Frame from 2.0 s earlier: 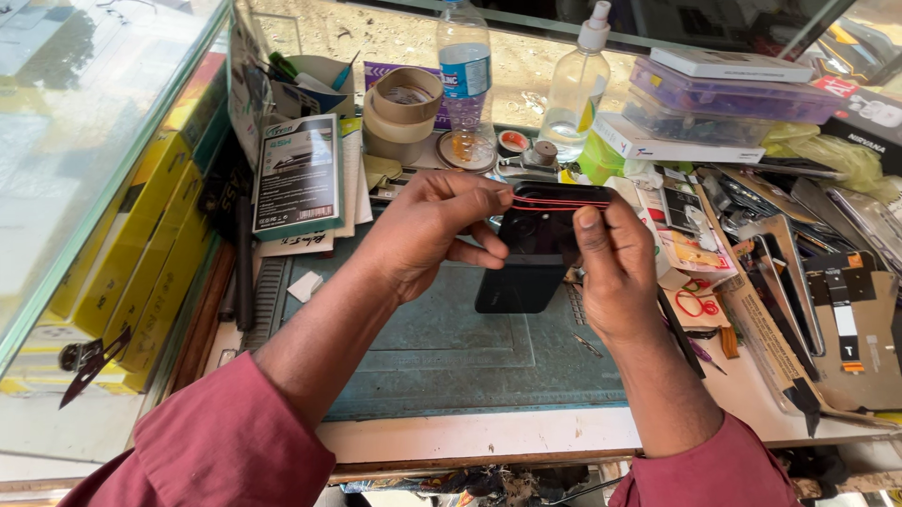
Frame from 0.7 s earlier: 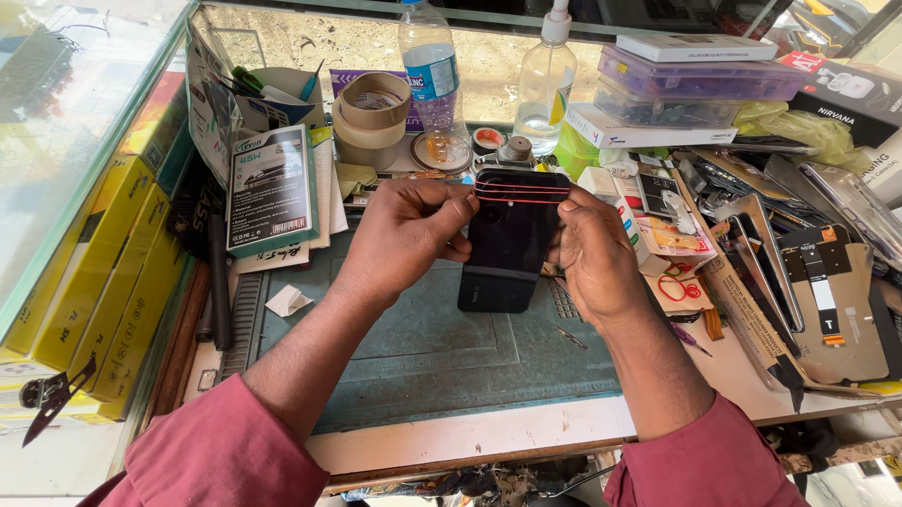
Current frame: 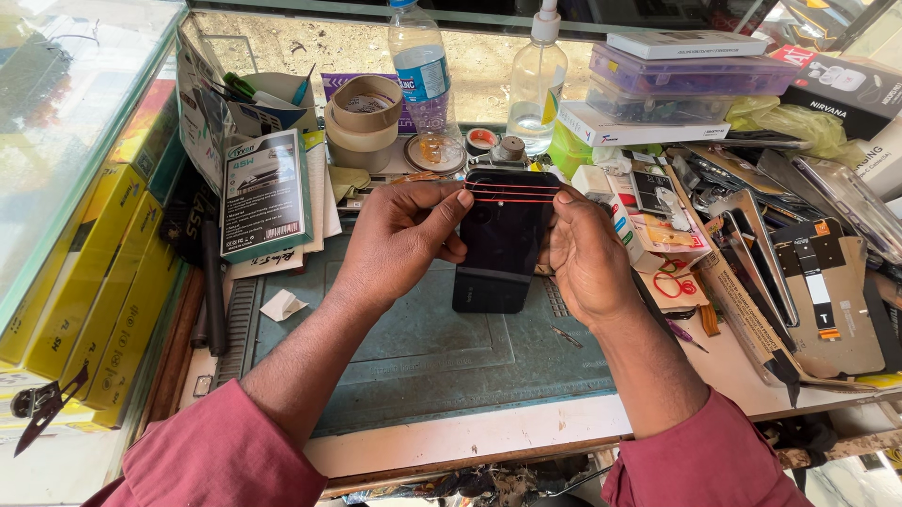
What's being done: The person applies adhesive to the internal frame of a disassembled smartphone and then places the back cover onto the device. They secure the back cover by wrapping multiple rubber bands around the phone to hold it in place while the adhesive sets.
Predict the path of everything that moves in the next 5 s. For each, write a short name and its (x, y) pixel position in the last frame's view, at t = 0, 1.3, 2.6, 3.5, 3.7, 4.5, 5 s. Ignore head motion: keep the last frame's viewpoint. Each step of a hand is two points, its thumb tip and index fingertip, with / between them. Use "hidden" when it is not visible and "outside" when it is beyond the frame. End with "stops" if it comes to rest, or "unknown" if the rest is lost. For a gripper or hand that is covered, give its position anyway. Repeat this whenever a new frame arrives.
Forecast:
black smartphone: (502, 241) (498, 240) (494, 237) (503, 222) (499, 227) (505, 190) (462, 215)
red rubber band: (513, 192) (509, 192) (502, 187) (478, 271) (466, 281) (499, 134) (461, 162)
left hand: (467, 198)/(476, 196) (458, 184)/(474, 201) (464, 189)/(467, 188) (453, 186)/(483, 238) (465, 204)/(481, 235) (498, 220)/(458, 158) (504, 241)/(432, 151)
right hand: (566, 196)/(532, 191) (563, 194)/(527, 181) (503, 232)/(498, 194) (526, 221)/(505, 216) (528, 228)/(498, 219) (494, 231)/(504, 229) (454, 310)/(469, 270)

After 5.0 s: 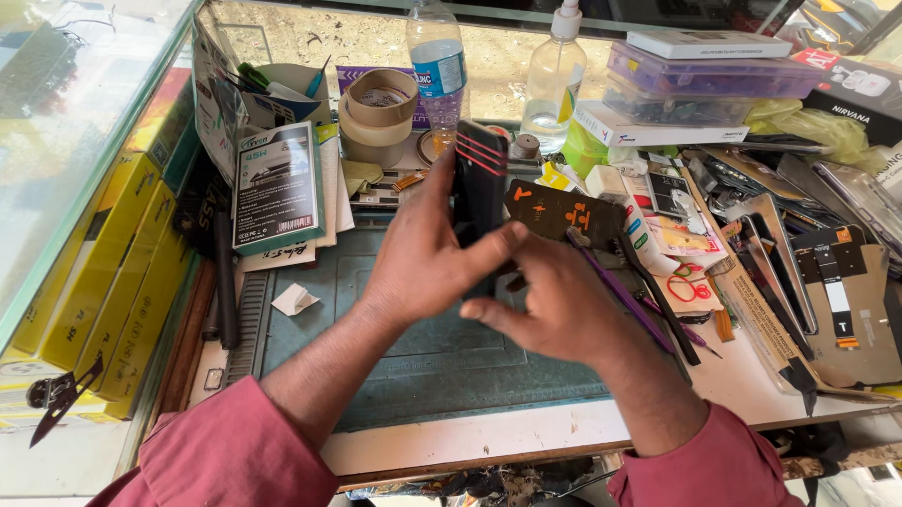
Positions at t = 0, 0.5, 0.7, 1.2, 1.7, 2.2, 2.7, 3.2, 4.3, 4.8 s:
black smartphone: (479, 208) (480, 176) (463, 198) (470, 226) (463, 231) (480, 237) (499, 267) (469, 217) (501, 244) (489, 182)
red rubber band: (481, 154) (467, 115) (455, 136) (488, 149) (489, 151) (517, 165) (548, 211) (519, 161) (534, 199) (525, 102)
red rubber band: (682, 289) (682, 289) (682, 289) (678, 278) (608, 231) (537, 204) (532, 217) (552, 220) (497, 260) (525, 206)
left hand: (523, 236)/(450, 142) (510, 218)/(440, 131) (507, 215)/(451, 131) (483, 210)/(503, 195) (501, 264)/(515, 206) (472, 275)/(522, 183) (487, 313)/(546, 207) (478, 269)/(494, 189) (512, 310)/(539, 233) (490, 245)/(504, 217)
right hand: (469, 305)/(484, 264) (487, 250)/(499, 230) (453, 310)/(480, 264) (686, 292)/(687, 284) (629, 231)/(639, 226) (551, 193)/(551, 192) (557, 204)/(560, 189) (656, 204)/(618, 110) (546, 227)/(524, 211) (580, 198)/(575, 208)

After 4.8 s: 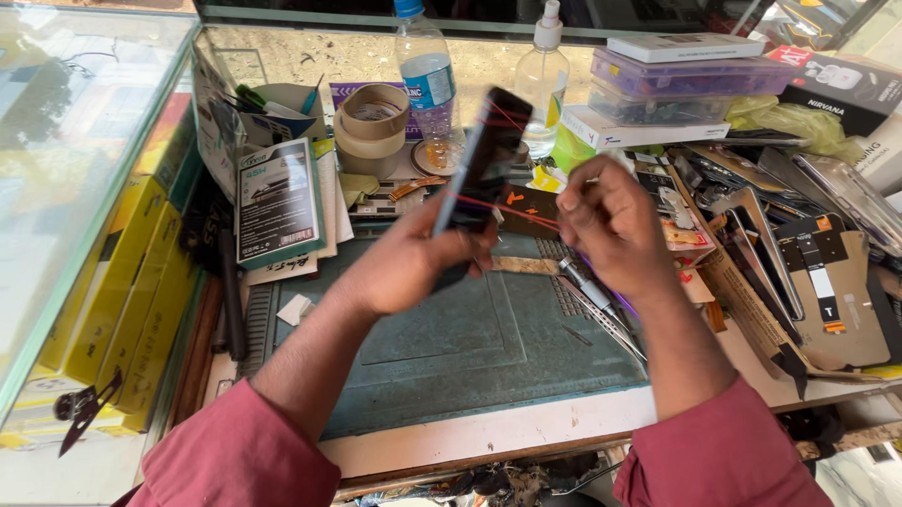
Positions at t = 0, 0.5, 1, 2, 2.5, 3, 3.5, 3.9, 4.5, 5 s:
black smartphone: (475, 190) (456, 160) (478, 231) (454, 180) (436, 157) (490, 246) (482, 214) (485, 218) (490, 218) (501, 207)
red rubber band: (505, 114) (480, 110) (533, 210) (485, 105) (431, 70) (558, 243) (534, 183) (539, 179) (525, 156) (526, 142)
red rubber band: (510, 211) (542, 195) (470, 243) (488, 199) (481, 168) (481, 246) (473, 217) (478, 220) (483, 226) (495, 214)
left hand: (478, 250)/(492, 223) (462, 250)/(488, 180) (450, 266)/(455, 207) (455, 228)/(479, 203) (461, 240)/(495, 172) (447, 279)/(493, 199) (458, 245)/(463, 183) (472, 253)/(474, 201) (490, 242)/(503, 243) (464, 190)/(448, 174)
right hand: (562, 201)/(559, 211) (793, 135)/(629, 106) (506, 339)/(502, 316) (585, 239)/(584, 254) (737, 166)/(593, 145) (689, 212)/(562, 188) (482, 267)/(486, 252) (490, 252)/(497, 237) (545, 202)/(538, 201) (547, 195)/(538, 186)

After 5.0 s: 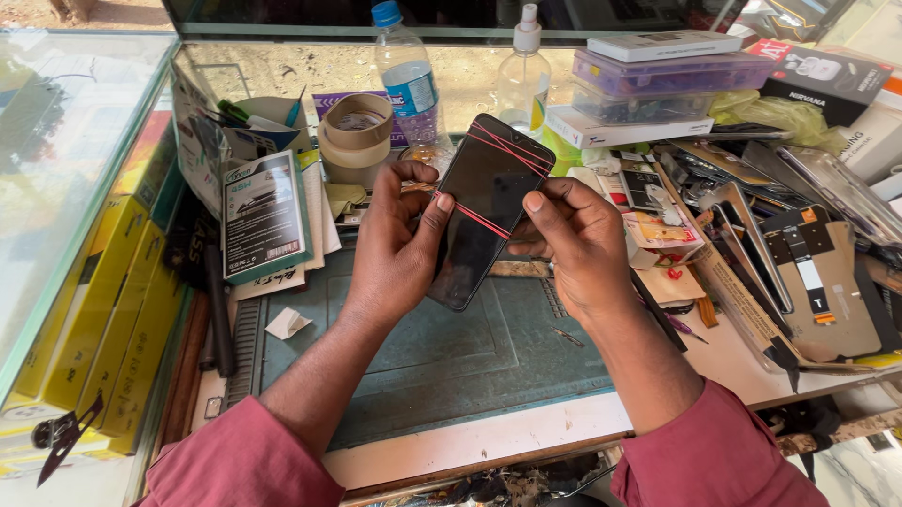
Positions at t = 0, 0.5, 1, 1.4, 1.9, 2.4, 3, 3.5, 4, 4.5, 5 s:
black smartphone: (488, 213) (478, 213) (481, 216) (470, 214) (469, 218) (473, 223) (478, 224) (480, 224) (481, 223) (483, 220) (490, 290)
red rubber band: (510, 148) (514, 149) (516, 155) (501, 148) (502, 152) (507, 157) (511, 157) (512, 157) (514, 157) (517, 151) (552, 288)
red rubber band: (482, 220) (473, 215) (476, 222) (470, 215) (469, 218) (475, 222) (478, 226) (480, 225) (481, 226) (479, 223) (487, 289)
left hand: (450, 197)/(435, 181) (436, 204)/(425, 188) (438, 198)/(424, 194) (432, 195)/(421, 192) (435, 200)/(426, 195) (439, 202)/(431, 202) (445, 205)/(429, 200) (447, 207)/(429, 204) (448, 207)/(431, 205) (448, 207)/(434, 189) (482, 280)/(470, 225)
right hand: (532, 199)/(524, 191) (525, 204)/(519, 186) (525, 211)/(514, 183) (511, 236)/(539, 156) (505, 243)/(500, 192) (514, 233)/(506, 199) (513, 242)/(507, 205) (519, 237)/(510, 206) (518, 239)/(511, 209) (524, 238)/(519, 206) (522, 256)/(533, 245)

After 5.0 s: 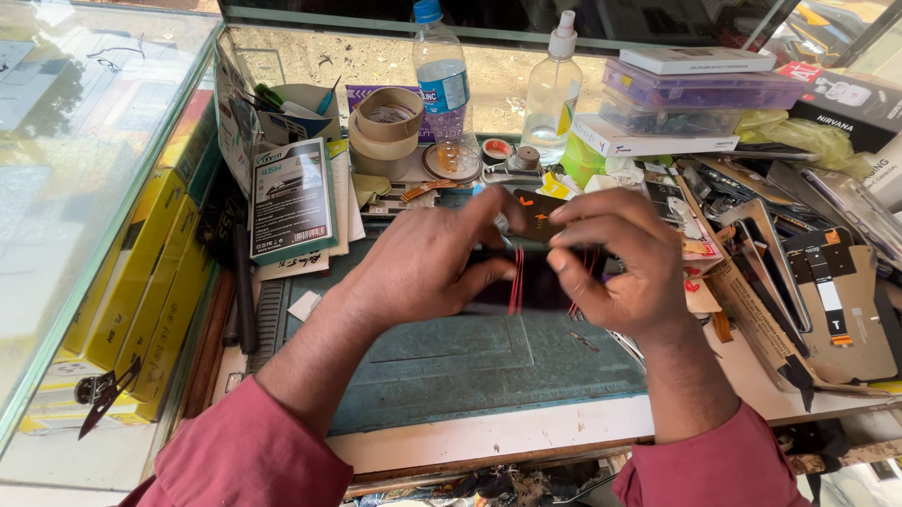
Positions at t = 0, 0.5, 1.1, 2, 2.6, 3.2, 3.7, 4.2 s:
black smartphone: (519, 282) (494, 312) (490, 314) (492, 312) (484, 294) (496, 258) stops
red rubber band: (582, 284) (550, 338) (544, 338) (544, 335) (545, 304) (558, 268) stops
red rubber band: (516, 280) (493, 313) (491, 312) (492, 311) (489, 294) (496, 257) stops
left hand: (510, 272)/(504, 216) (486, 304)/(488, 264) (485, 299)/(488, 263) (488, 304)/(487, 268) (488, 286)/(476, 262) (485, 314)/(485, 215) (479, 292)/(479, 213) (480, 296)/(478, 209)
right hand: (555, 250)/(566, 240) (522, 279)/(521, 286) (519, 274)/(520, 285) (517, 272)/(514, 281) (508, 303)/(494, 233) (518, 307)/(499, 217) stops

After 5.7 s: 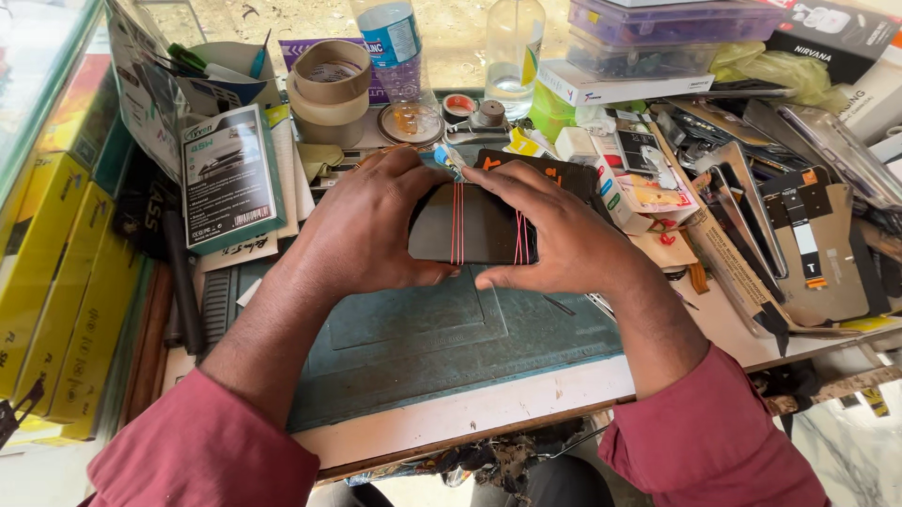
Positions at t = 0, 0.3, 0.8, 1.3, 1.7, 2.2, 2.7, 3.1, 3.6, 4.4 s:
black smartphone: (458, 224) (462, 221) (464, 223) (456, 201) (404, 195) (374, 220) (420, 221) (439, 236) (434, 226) (443, 241)
red rubber band: (521, 238) (526, 236) (527, 235) (515, 217) (471, 235) (412, 293) (426, 303) (419, 320) (410, 311) (415, 328)
red rubber band: (458, 224) (462, 221) (465, 223) (456, 201) (416, 204) (387, 232) (421, 234) (437, 255) (431, 248) (437, 267)
red rubber band: (667, 239) (667, 239) (667, 239) (667, 239) (667, 239) (648, 225) (630, 210) (616, 199) (490, 198) (505, 204)
left hand: (442, 274)/(443, 176) (446, 273)/(447, 175) (450, 275)/(446, 180) (439, 251)/(429, 120) (382, 227)/(353, 123) (341, 164)/(415, 188) (364, 141)/(462, 188) (414, 162)/(496, 201) (405, 152)/(488, 196) (416, 171)/(493, 225)
right hand: (481, 294)/(467, 168) (481, 276)/(469, 167) (480, 276)/(472, 176) (473, 254)/(473, 155) (415, 261)/(444, 171) (573, 233)/(552, 222) (668, 250)/(664, 241) (615, 211)/(619, 195) (504, 204)/(506, 197) (505, 221)/(517, 211)

